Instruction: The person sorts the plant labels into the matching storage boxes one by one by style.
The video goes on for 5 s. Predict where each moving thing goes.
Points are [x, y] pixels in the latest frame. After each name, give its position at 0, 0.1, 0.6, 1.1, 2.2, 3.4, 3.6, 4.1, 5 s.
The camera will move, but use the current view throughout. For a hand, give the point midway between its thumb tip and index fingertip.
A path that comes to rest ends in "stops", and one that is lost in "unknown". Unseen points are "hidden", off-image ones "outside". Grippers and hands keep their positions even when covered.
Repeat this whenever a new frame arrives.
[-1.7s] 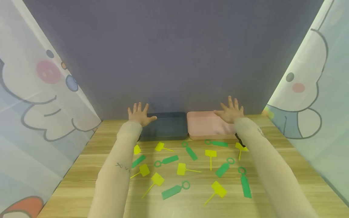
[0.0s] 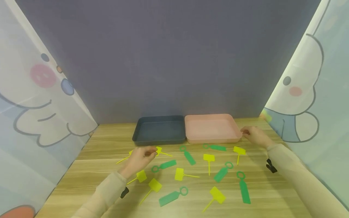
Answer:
yellow T-shaped plant label: [130, 154] [130, 154] [130, 154] [130, 154] [130, 154] [132, 156] [132, 156] [134, 155] [163, 145]
left hand: [155, 155] [155, 156] [154, 163] [153, 169] [121, 160] [120, 165] [120, 165] [121, 163] [151, 152]

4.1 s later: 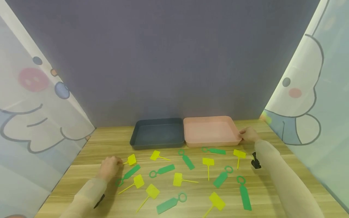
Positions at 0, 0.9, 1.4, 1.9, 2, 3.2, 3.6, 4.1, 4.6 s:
yellow T-shaped plant label: [130, 160] [160, 150] [184, 142] [201, 133] [202, 133] [203, 138] stops
left hand: [117, 168] [149, 156] [174, 145] [191, 138] [191, 137] [197, 139] [199, 140] stops

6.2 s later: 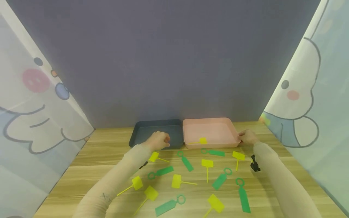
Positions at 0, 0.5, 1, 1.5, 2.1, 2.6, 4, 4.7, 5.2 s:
yellow T-shaped plant label: [136, 183] [136, 183] [136, 183] [136, 183] [136, 183] [137, 182] [136, 183] [138, 181] [143, 172]
left hand: [168, 145] [155, 164] [139, 179] [128, 190] [125, 194] [125, 193] [124, 192] [124, 192] [129, 181]

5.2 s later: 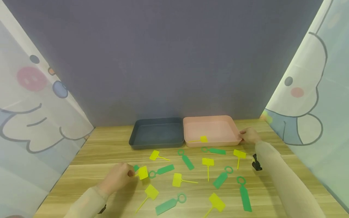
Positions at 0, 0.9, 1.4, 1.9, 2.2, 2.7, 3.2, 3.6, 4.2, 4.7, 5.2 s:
yellow T-shaped plant label: [141, 174] [168, 142] [187, 134] [202, 132] [207, 134] [213, 136] [213, 138] stops
left hand: [129, 180] [158, 146] [181, 138] [196, 135] [200, 138] [208, 140] [210, 141] [210, 143] [209, 143] [209, 140] [199, 139]

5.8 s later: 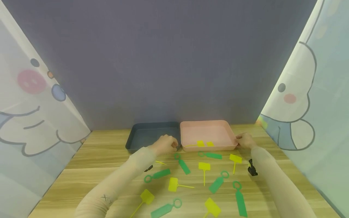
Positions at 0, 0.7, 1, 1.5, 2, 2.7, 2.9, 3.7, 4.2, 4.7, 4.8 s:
yellow T-shaped plant label: [160, 162] [160, 162] [160, 162] [160, 161] [161, 160] [162, 161] [161, 162] [165, 162] [174, 162] [191, 150] [194, 148]
left hand: [177, 151] [162, 166] [161, 169] [162, 167] [162, 167] [160, 166] [158, 167] [158, 164] [172, 168] [187, 156] [190, 154]

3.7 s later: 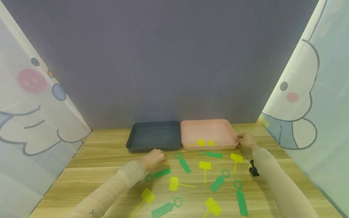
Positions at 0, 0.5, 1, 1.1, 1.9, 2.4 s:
yellow T-shaped plant label: [165, 163] [173, 163] [189, 152] [192, 150] hidden hidden
left hand: [159, 164] [172, 167] [188, 155] [191, 153] [201, 142] unknown

